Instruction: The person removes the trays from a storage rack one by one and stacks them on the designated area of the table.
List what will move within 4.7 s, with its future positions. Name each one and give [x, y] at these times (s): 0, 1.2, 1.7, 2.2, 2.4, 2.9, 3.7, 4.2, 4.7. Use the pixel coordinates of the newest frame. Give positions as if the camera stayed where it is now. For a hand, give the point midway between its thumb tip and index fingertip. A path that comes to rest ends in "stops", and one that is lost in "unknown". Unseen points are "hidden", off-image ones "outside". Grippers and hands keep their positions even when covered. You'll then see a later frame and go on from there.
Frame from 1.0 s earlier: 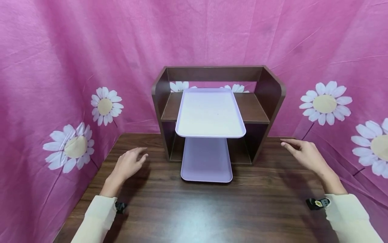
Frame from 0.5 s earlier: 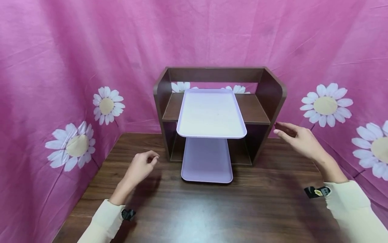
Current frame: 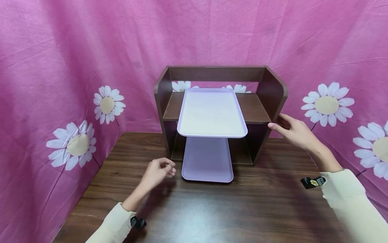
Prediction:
lavender plastic tray: [207, 156] [207, 156] [207, 156] [207, 156] [206, 156] [201, 156] stops
left hand: [176, 167] [203, 184] [204, 186] [202, 183] [202, 180] [196, 173] [191, 169] [190, 170] [187, 169]

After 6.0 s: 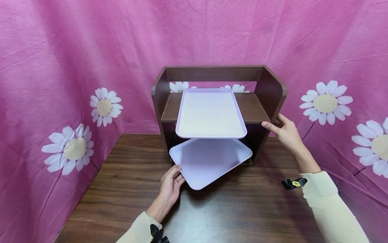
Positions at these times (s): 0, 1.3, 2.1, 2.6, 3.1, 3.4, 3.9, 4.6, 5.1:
lavender plastic tray: [210, 158] [211, 161] [212, 168] [214, 177] [214, 185] [215, 189] [216, 192] stops
left hand: [183, 167] [174, 161] [173, 166] [176, 174] [178, 180] [179, 183] [181, 187] [181, 190] [180, 190]

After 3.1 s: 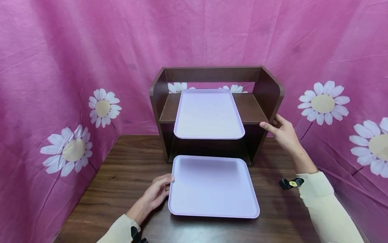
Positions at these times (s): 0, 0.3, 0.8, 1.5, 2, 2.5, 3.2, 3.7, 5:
lavender plastic tray: [212, 185] [213, 189] [214, 193] stops
left hand: [177, 180] [178, 183] [179, 187] [179, 190] [179, 190] [176, 179] [193, 155] [202, 144] [204, 131]

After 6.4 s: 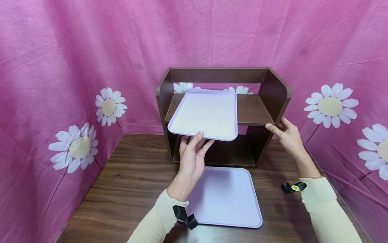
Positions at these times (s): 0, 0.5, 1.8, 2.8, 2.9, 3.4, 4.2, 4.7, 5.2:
pale lavender plastic tray: [206, 113] [205, 114] [220, 118] [225, 128] [226, 129] [225, 134] [223, 146] [220, 153] [219, 162]
left hand: [201, 130] [198, 131] [191, 133] [184, 135] [183, 135] [178, 138] [174, 146] [172, 152] [173, 158]
right hand: [276, 118] [277, 119] [276, 119] [283, 124] [285, 123] [281, 125] [274, 122] [275, 119] [276, 119]

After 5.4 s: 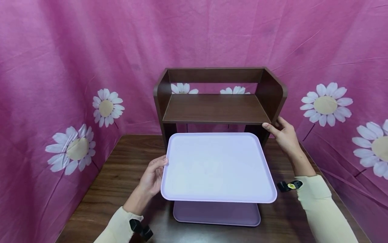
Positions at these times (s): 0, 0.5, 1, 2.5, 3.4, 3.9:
pale lavender plastic tray: [217, 165] [215, 171] [214, 178] [217, 192] stops
left hand: [172, 161] [173, 166] [175, 173] [183, 186] [183, 188] [181, 190]

